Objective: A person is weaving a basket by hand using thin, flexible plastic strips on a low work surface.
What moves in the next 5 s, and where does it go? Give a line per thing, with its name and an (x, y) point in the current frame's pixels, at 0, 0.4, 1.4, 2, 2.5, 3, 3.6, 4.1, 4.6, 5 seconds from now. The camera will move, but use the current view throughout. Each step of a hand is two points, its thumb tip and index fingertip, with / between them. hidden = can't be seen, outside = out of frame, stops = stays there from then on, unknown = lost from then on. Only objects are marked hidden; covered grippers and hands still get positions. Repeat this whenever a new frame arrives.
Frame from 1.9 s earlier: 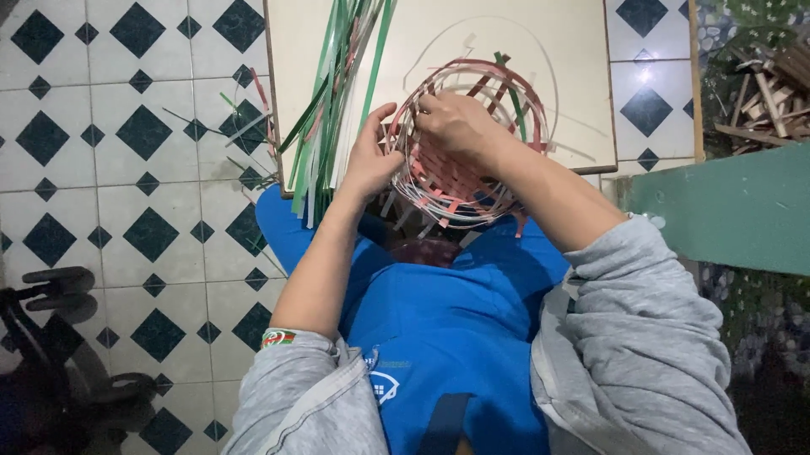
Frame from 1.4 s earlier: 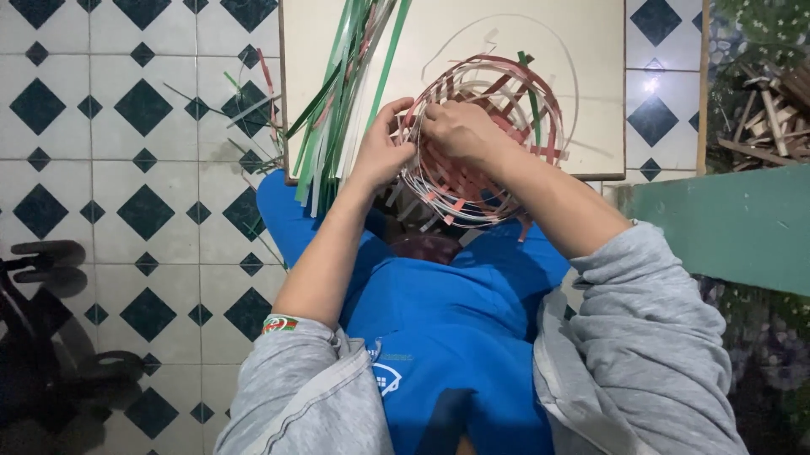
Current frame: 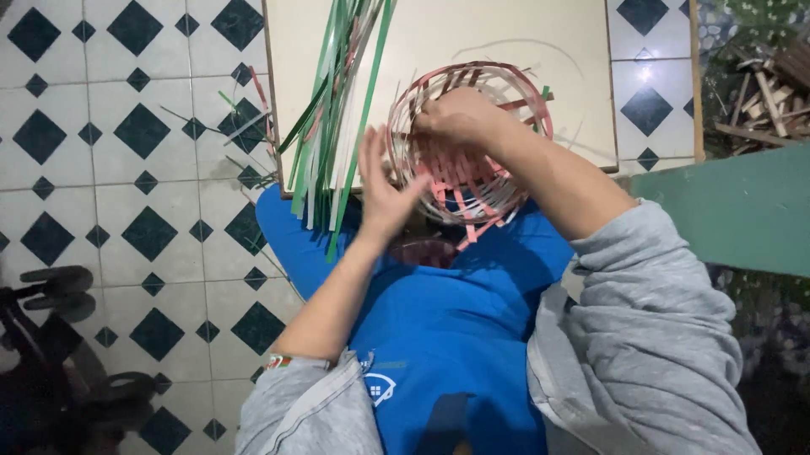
pink and white woven plastic basket: (470, 144) (464, 156) (461, 156) (462, 152) (465, 157) (454, 147) (463, 138) (467, 135) (460, 126) (469, 136)
left hand: (435, 177)/(382, 123) (401, 156)/(423, 90) (415, 144)/(443, 85) (426, 84)/outside (400, 174)/(370, 113) (386, 133)/(358, 97) (397, 122)/(376, 87) (423, 156)/(376, 114) (400, 126)/(371, 89) (402, 127)/(416, 77)
right hand: (430, 132)/(429, 134) (450, 136)/(445, 126) (447, 130)/(450, 127) (451, 105)/(453, 113) (469, 121)/(473, 123) (461, 125)/(452, 118) (469, 117)/(461, 115) (450, 114)/(442, 91) (473, 102)/(470, 107) (447, 109)/(451, 104)

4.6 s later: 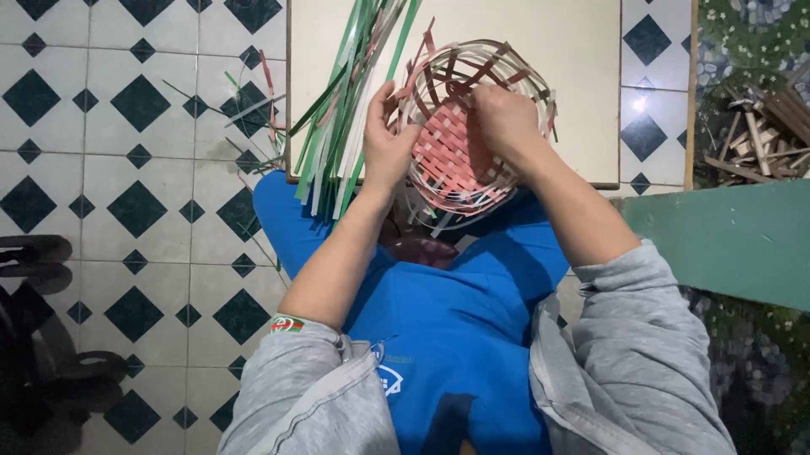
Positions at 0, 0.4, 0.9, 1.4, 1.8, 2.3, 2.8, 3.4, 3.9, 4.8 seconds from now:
pink and white woven plastic basket: (473, 129) (481, 140) (480, 142) (484, 143) (487, 144) (466, 126) (466, 122) (466, 120) (470, 120) (483, 127)
left hand: (417, 122)/(391, 82) (418, 124)/(436, 76) (407, 124)/(403, 64) (439, 141)/(413, 85) (414, 165)/(405, 115) (398, 157)/(386, 110) (398, 163)/(373, 121) (404, 153)/(382, 124) (424, 157)/(399, 125) (410, 152)/(408, 162)
right hand: (487, 108)/(483, 112) (461, 112)/(466, 107) (473, 103)/(486, 108) (459, 121)/(459, 113) (455, 113)/(456, 108) (473, 142)/(471, 148) (456, 198)/(455, 196) (457, 184)/(463, 187) (456, 180)/(447, 184) (458, 176)/(455, 142)

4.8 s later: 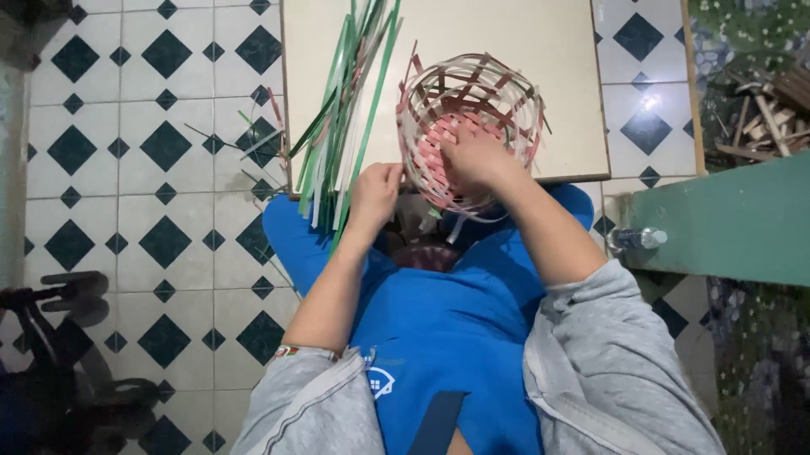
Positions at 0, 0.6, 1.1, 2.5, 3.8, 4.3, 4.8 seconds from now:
pink and white woven plastic basket: (470, 134) (471, 142) (476, 143) (471, 146) (454, 146) stops
long white plastic strip: hidden (440, 196) (461, 198) (483, 206) (478, 227) stops
left hand: (402, 164)/(402, 174) (425, 203)/(420, 196) (408, 200)/(410, 183) (447, 150)/(455, 151) (441, 176)/(434, 179) (449, 186)/(442, 173) (447, 184)/(442, 184)
right hand: (450, 182)/(445, 151) (456, 195)/(442, 150) (461, 196)/(441, 156) (469, 212)/(454, 179) (471, 191)/(467, 172) (458, 126)/(454, 117) (469, 116)/(471, 112)

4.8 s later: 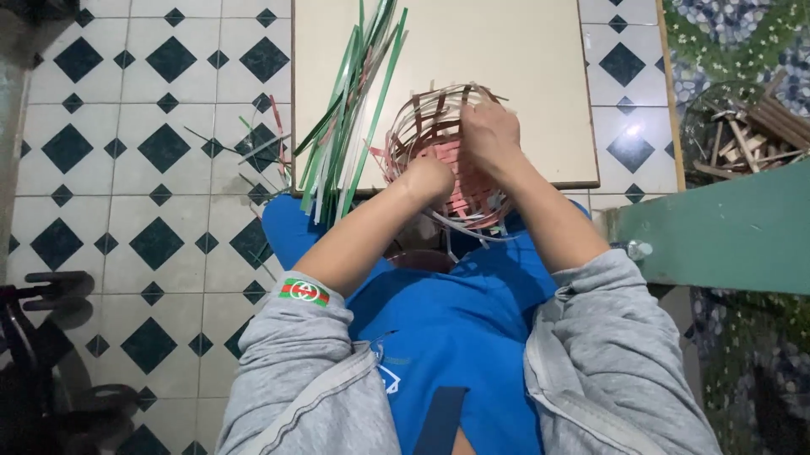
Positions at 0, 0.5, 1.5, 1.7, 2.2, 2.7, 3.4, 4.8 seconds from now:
long white plastic strip: (473, 233) (476, 230) (477, 231) (478, 232) (482, 231) (529, 229) (528, 231) (503, 229)
left hand: (444, 186)/(440, 188) (447, 182)/(447, 180) (451, 183)/(446, 189) (454, 183)/(446, 188) (452, 185)/(444, 185) (449, 185)/(448, 188) (449, 189)/(445, 189) (454, 188)/(453, 177)
right hand: (468, 121)/(469, 118) (455, 128)/(456, 125) (447, 138)/(448, 140) (449, 148)/(456, 144) (463, 128)/(467, 127) (499, 166)/(472, 142) (480, 160)/(468, 157) (456, 183)/(459, 176)

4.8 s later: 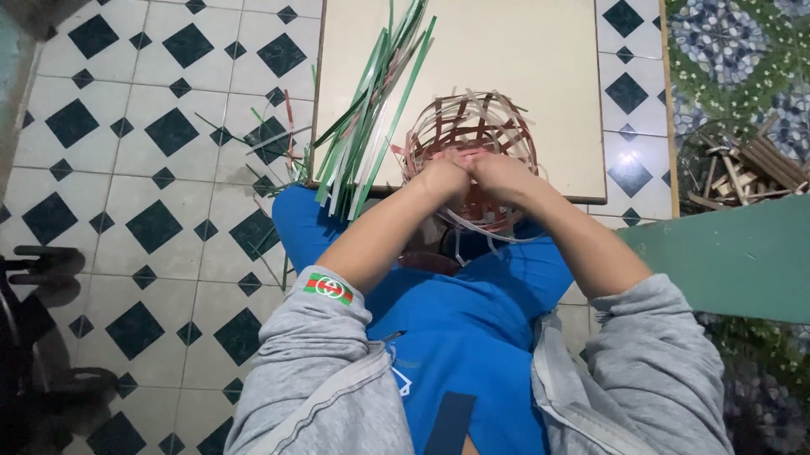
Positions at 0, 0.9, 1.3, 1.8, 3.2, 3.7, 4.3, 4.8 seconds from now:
long white plastic strip: (509, 239) (511, 236) (509, 239) (525, 236) (510, 240) (526, 237) (610, 146) (581, 110)
left hand: (462, 194)/(462, 184) (478, 188)/(465, 181) (494, 182)/(474, 177) (468, 185)/(460, 184) (456, 179)/(457, 177) (447, 204)/(441, 193) (448, 206)/(444, 199) (464, 207)/(453, 193)
right hand: (467, 189)/(470, 183) (478, 191)/(487, 196) (484, 194)/(491, 201) (475, 163)/(467, 159) (461, 171)/(466, 176) (480, 176)/(476, 176) (520, 129)/(513, 123) (729, 70)/(750, 39)

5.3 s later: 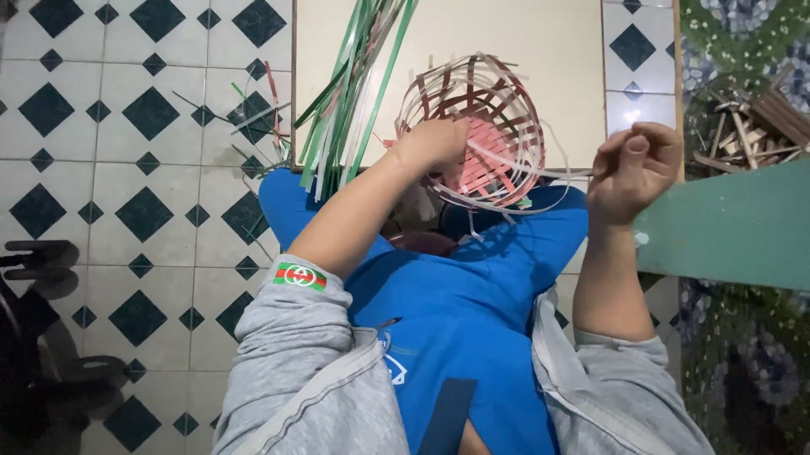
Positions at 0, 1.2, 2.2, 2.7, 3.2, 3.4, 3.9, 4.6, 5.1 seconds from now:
long white plastic strip: (542, 172) (560, 132) (557, 146) (600, 45) (515, 113) (512, 180) (503, 209) (498, 210) (497, 214)
left hand: (450, 193)/(461, 140) (448, 168)/(445, 161) (455, 180)/(450, 161) (457, 175)/(449, 174) (458, 178)/(456, 167) (457, 172)/(458, 164) (457, 182)/(456, 162) (456, 179)/(445, 173) (451, 171)/(446, 174)
right hand: (640, 137)/(635, 131) (598, 106)/(611, 92) (570, 79)/(560, 74) outside (516, 90)/(506, 80) (494, 121)/(482, 116) (476, 132)/(473, 122) (507, 122)/(500, 126) (472, 112)/(463, 109)

